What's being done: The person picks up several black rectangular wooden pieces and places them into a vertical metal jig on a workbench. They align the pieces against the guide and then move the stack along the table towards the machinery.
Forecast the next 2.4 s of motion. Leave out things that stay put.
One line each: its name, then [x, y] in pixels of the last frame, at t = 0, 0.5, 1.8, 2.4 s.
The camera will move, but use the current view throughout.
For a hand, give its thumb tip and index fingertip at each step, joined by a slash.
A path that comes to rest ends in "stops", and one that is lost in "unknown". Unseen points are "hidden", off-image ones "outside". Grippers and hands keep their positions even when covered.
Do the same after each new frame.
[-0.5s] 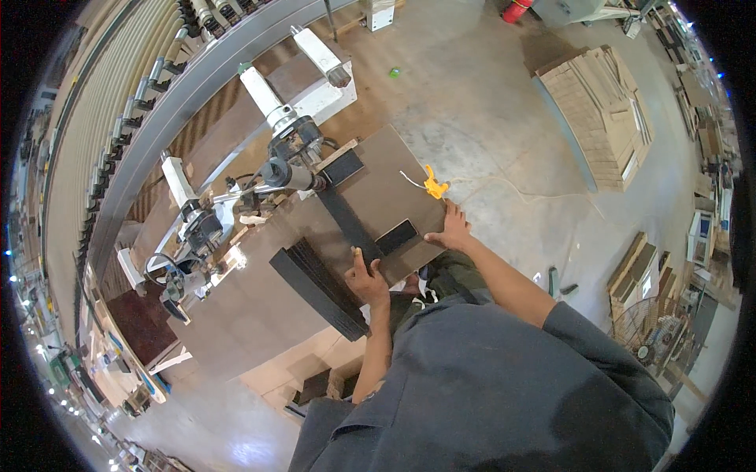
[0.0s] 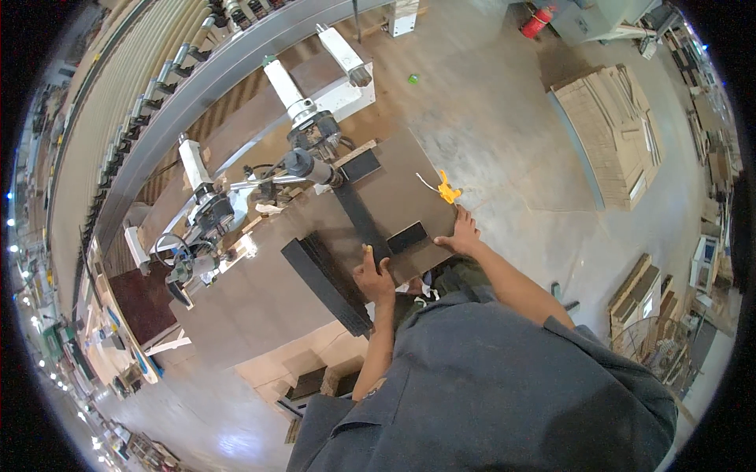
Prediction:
left hand: [385, 259]/[365, 247] [388, 256]/[370, 246] [348, 303]/[323, 297] [339, 316]/[336, 298]
right hand: [432, 243]/[458, 205] [432, 241]/[458, 203] [424, 234]/[449, 202] [359, 289]/[345, 290]

